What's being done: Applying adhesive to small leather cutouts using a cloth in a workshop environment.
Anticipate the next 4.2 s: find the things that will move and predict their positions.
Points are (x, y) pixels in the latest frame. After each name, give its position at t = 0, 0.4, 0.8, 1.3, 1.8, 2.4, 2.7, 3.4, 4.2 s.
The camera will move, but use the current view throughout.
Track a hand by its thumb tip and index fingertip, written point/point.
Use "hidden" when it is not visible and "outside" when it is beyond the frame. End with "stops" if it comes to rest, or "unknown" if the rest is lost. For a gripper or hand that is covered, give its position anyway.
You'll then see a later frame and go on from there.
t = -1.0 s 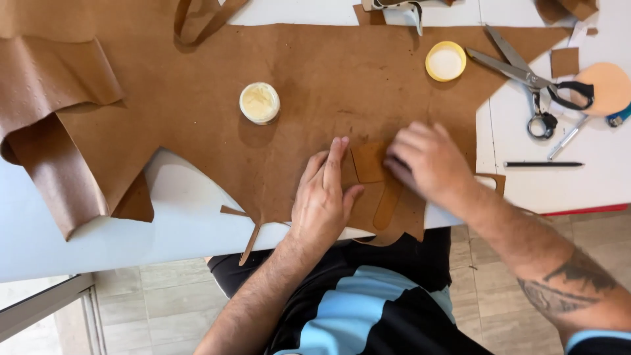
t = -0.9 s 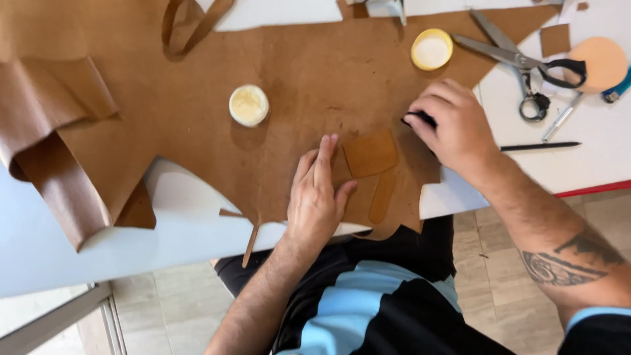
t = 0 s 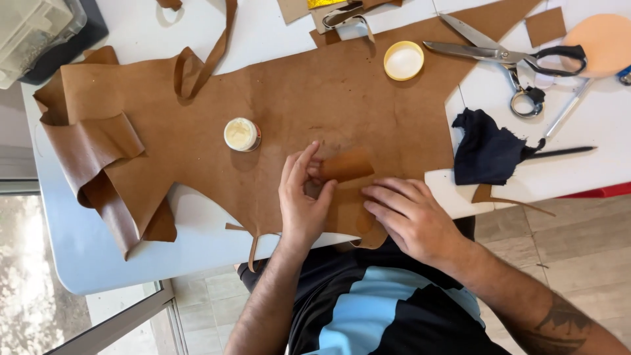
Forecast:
small rectangular leather cutout: (347, 165) (306, 168) (354, 152) outside outside stops
narrow rounded leather cutout: (366, 216) (367, 178) (369, 135) (392, 46) outside outside stops
yellow jar lid: (403, 61) (403, 61) (403, 61) (403, 61) (403, 61) (403, 61) (403, 61) (272, 120) (223, 140)
left hand: (332, 182)/(316, 142) (292, 190)/(282, 158) (329, 159)/(320, 133) (321, 145)/(300, 114) (338, 152)/(329, 128) (323, 159)/(338, 146) (354, 179)/(342, 146) (254, 152)/(192, 111) (254, 155)/(186, 118)
right hand: (373, 213)/(364, 204) (377, 210)/(375, 205) (369, 144)/(374, 123) outside outside (461, 14)/(456, 13) (402, 115)/(416, 72) (285, 137)/(245, 103) (200, 151)/(214, 113)

